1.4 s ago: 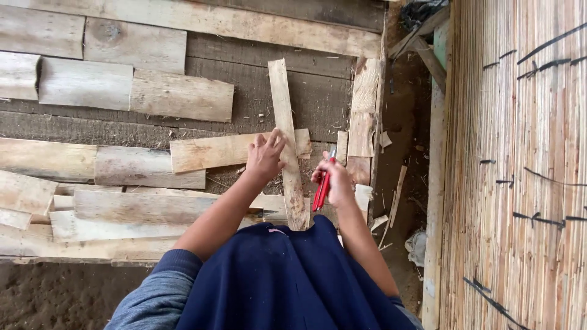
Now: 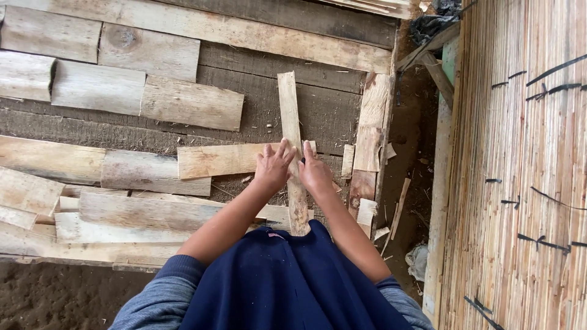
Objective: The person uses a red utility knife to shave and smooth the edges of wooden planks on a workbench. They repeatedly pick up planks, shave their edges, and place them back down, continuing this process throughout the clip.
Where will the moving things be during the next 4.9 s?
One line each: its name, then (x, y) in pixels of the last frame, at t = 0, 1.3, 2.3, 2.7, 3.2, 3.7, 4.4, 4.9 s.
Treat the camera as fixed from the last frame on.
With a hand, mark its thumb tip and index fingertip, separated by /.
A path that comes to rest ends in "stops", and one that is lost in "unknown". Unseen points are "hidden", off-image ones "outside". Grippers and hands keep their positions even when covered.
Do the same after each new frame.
right hand: (297, 165)/(305, 146) (298, 190)/(304, 171) (298, 171)/(308, 151) (297, 166)/(304, 148) (296, 172)/(302, 153) (298, 194)/(305, 175) (295, 164)/(307, 161) (294, 168)/(308, 160)

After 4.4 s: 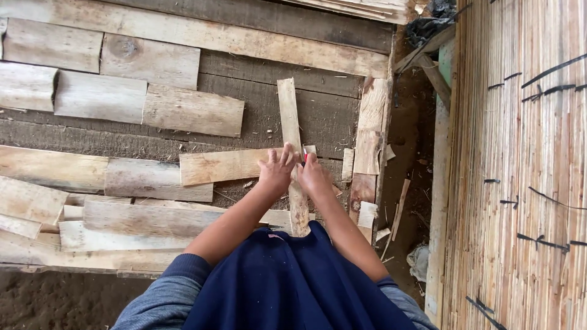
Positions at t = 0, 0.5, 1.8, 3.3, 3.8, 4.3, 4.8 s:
red utility knife: (306, 160) (305, 162) (306, 162) (305, 164) (310, 179) (312, 197) (322, 194)
right hand: (296, 168)/(308, 165) (295, 173)/(309, 164) (296, 168)/(307, 165) (295, 171)/(308, 165) (296, 170)/(308, 163) (295, 188)/(308, 180) (310, 198)/(316, 204)

